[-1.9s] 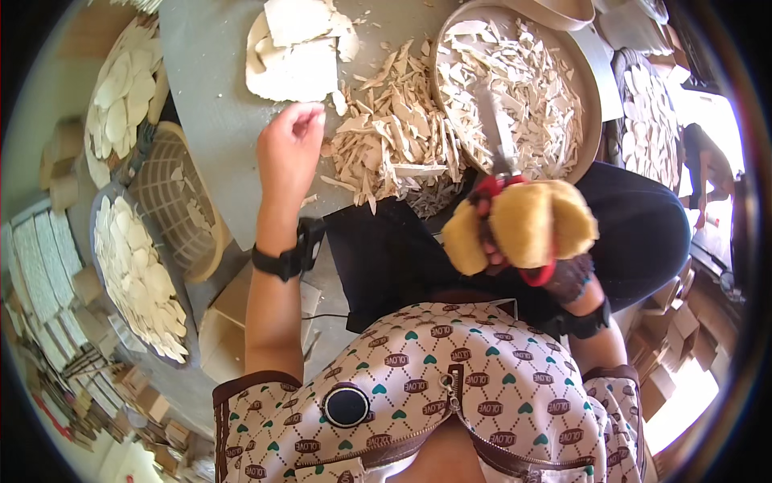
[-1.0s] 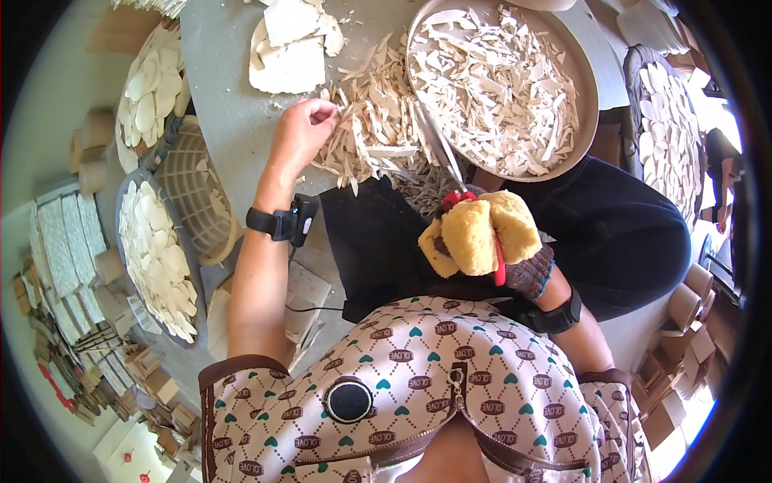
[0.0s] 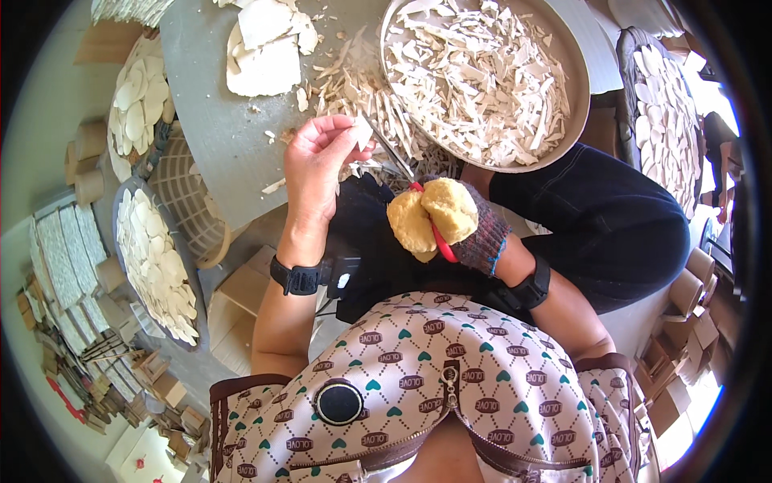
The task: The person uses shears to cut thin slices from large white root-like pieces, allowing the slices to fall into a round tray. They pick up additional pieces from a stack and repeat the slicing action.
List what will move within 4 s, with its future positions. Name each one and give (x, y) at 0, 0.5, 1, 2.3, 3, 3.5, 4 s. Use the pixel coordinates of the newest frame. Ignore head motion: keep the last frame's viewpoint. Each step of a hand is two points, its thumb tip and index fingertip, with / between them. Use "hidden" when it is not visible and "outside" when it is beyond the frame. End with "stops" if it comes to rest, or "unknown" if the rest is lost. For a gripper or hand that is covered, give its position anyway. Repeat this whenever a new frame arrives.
red shears with yellow foam padding: (416, 187) (426, 207) (422, 208) (411, 206) (396, 183) stops
ragged white root fragment: (306, 35) (300, 49) (293, 63) (255, 86) (345, 129) (333, 125) (334, 131)
left hand: (355, 128)/(352, 123) (325, 42)/(310, 36) (280, 79)/(280, 71) (252, 90)/(251, 87) (347, 136)/(332, 120) (331, 134)/(319, 119) (322, 133)/(321, 118)
right hand: (419, 223)/(409, 207) (425, 236)/(418, 213) (425, 240)/(419, 208) (418, 243)/(409, 212) (393, 221)/(384, 199) (411, 198)/(386, 196) (391, 220)/(379, 203)

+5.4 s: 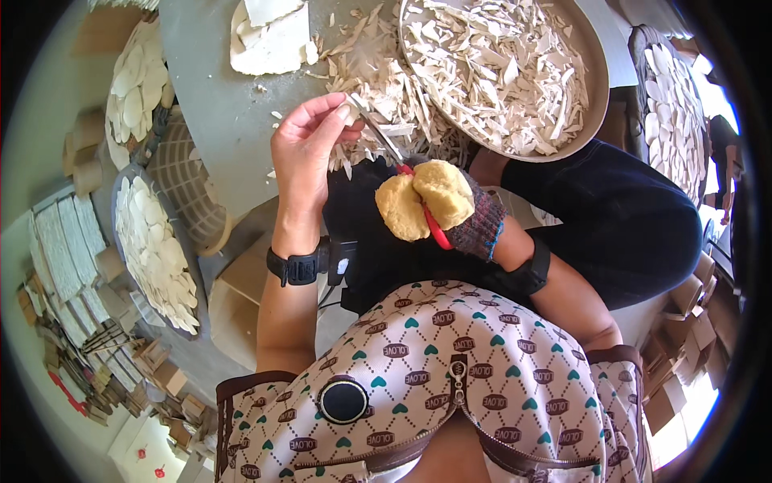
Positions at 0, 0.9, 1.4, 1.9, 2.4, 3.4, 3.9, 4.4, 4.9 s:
red shears with yellow foam padding: (404, 170) (461, 132) (463, 121) (555, 120) (561, 162) (491, 198) (440, 173) (433, 178) (414, 171)
medium white root piece: (246, 33) (246, 33) (246, 33) (246, 33) (246, 33) (246, 33) (246, 33) (240, 32) (247, 71)
left hand: (342, 112)/(339, 105) (211, 249)/(210, 245) (233, 240)/(240, 230) (360, 326)/(359, 327) (356, 318)/(354, 318) (291, 109)/(290, 105) (308, 59)/(315, 58) (259, 43)/(247, 37) (256, 83)/(249, 79)
right hand: (406, 205)/(395, 187) (463, 142)/(430, 151) (457, 130)/(438, 147) (518, 118)/(512, 129) (547, 167)/(535, 174) (512, 217)/(488, 199) (438, 215)/(434, 181) (430, 211)/(423, 183) (417, 205)/(411, 183)

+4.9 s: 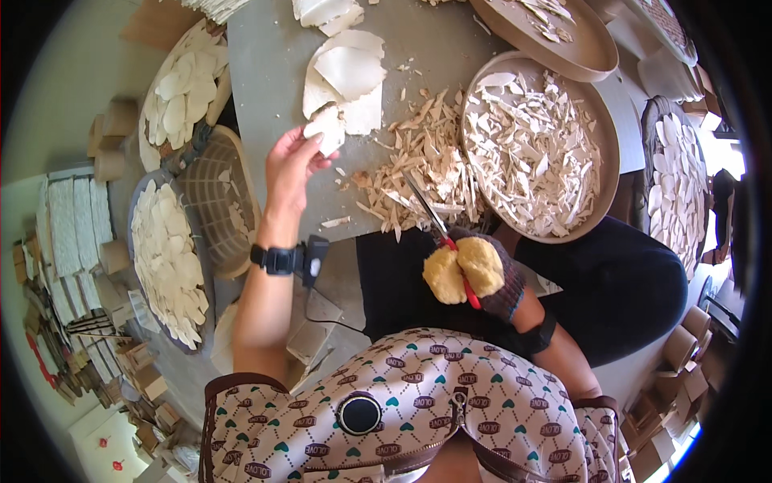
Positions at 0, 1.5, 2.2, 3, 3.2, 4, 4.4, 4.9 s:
red shears with yellow foam padding: (449, 242) (445, 234) (436, 234) (440, 222) (437, 222) (444, 229) (448, 249) (458, 249)
medium white root piece: (324, 129) (411, 196) (400, 182) (413, 199) (406, 186) (399, 185) hidden hidden
left hand: (322, 138)/(314, 130) (406, 197)/(395, 166) (390, 180)/(386, 159) (404, 190)/(402, 168) (398, 183)/(390, 160) (383, 176)/(377, 162) (271, 132)/(257, 115) (343, 77)/(310, 40)
right hand: (448, 271)/(444, 251) (440, 260)/(429, 246) (427, 273)/(419, 253) (434, 253)/(425, 240) (432, 255)/(425, 241) (442, 253)/(430, 246) (451, 276)/(444, 265) (457, 284)/(453, 251)

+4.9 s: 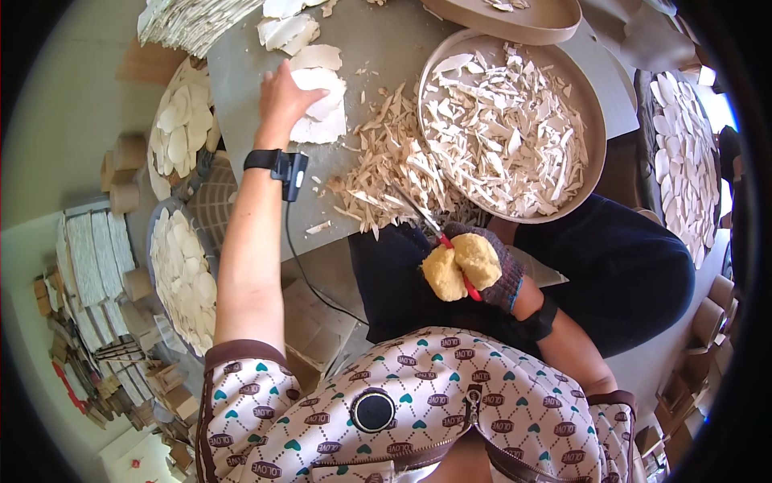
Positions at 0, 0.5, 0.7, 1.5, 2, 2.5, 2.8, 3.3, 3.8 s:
red shears with yellow foam padding: (444, 240) (447, 211) (448, 212) (439, 228) (448, 221) (452, 226) (449, 220) (435, 228) (435, 219)
broad white root slice: (316, 93) (378, 172) (397, 189) (380, 196) (378, 200) (387, 209) (397, 209) (372, 191) (377, 192)
left hand: (321, 90)/(285, 61) (366, 187)/(344, 156) (386, 202)/(356, 170) (371, 201)/(357, 164) (346, 196)/(354, 176) (369, 215)/(355, 176) (381, 216)/(362, 173) (356, 187)/(325, 162) (367, 190)/(344, 153)
right hand: (446, 275)/(440, 243) (447, 232)/(429, 229) (437, 245)/(432, 229) (431, 265)/(424, 245) (454, 236)/(438, 248) (452, 250)/(433, 237) (451, 233)/(434, 239) (436, 243)/(419, 244) (431, 252)/(422, 237)

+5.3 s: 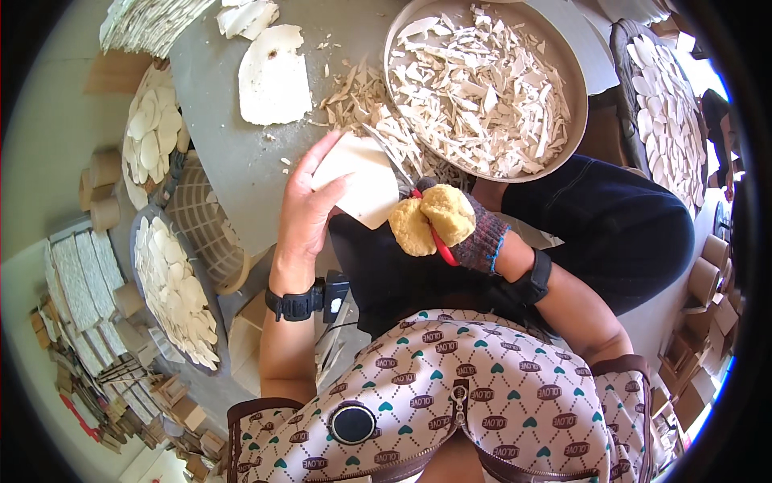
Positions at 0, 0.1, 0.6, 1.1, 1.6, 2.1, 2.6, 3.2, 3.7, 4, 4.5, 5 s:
red shears with yellow foam padding: (416, 193) (418, 195) (423, 202) (428, 206) (454, 196) (447, 196) (426, 225) (437, 229) (420, 236) (426, 225) (429, 219) (405, 207)
broad white root slice: (358, 179) (351, 174) (354, 185) (348, 189) (349, 160) (345, 152) (369, 212) hidden hidden hidden hidden hidden
large white root slice with brown spot: (274, 77) (274, 77) (274, 77) (274, 77) (274, 77) (274, 77) (274, 77) (274, 77) (277, 79) (288, 88) (293, 130) (318, 133)
left hand: (350, 176)/(337, 137) (343, 176)/(320, 143) (348, 183)/(333, 148) (340, 183)/(335, 144) (302, 196)/(315, 188) (326, 170)/(307, 140) (371, 187)/(392, 151) (441, 96)/(445, 81) (269, 106)/(248, 112) (240, 129)/(236, 115) (258, 175)/(233, 152) (286, 170)/(255, 142)
right hand: (414, 221)/(403, 214) (413, 225)/(405, 218) (417, 233)/(409, 230) (435, 233)/(420, 225) (463, 210)/(446, 214) (454, 216)/(438, 223) (420, 232)/(426, 262) (441, 258)/(430, 251) (431, 266)/(419, 247) (435, 258)/(426, 242) (454, 225)/(428, 222) (429, 229)/(398, 220)

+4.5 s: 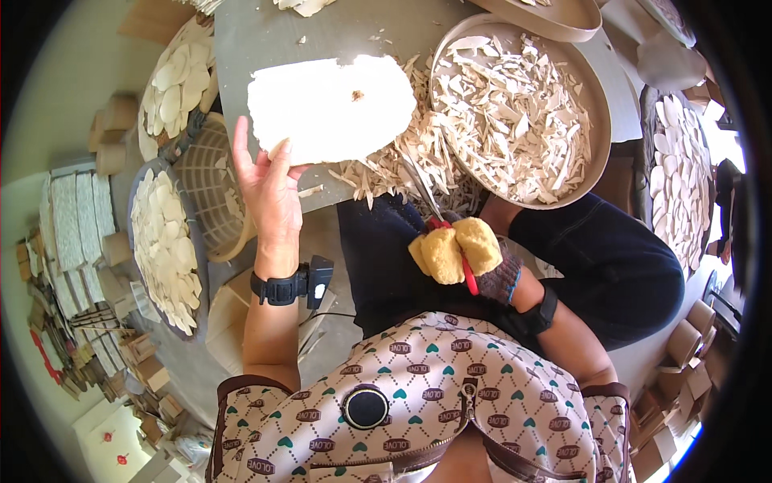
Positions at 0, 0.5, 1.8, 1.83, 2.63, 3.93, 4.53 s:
red shears with yellow foam padding: (442, 223) (424, 206) (442, 212) (441, 211) (429, 198) (488, 202) (494, 203)
large white root slice with brown spot: (330, 109) (354, 118) (351, 119) (350, 121) (367, 141) (414, 143) (412, 126)
left hand: (286, 144)/(266, 117) (316, 145)/(289, 112) (303, 127)/(309, 124) (304, 129)/(312, 130) (318, 145)/(328, 150) (377, 176)/(359, 127) (394, 144)/(373, 115)
right hand: (465, 234)/(440, 226) (442, 232)/(414, 217) (471, 225)/(439, 217) (471, 221)/(439, 214) (432, 234)/(420, 214) (498, 215)/(478, 219) (489, 219)/(465, 231)

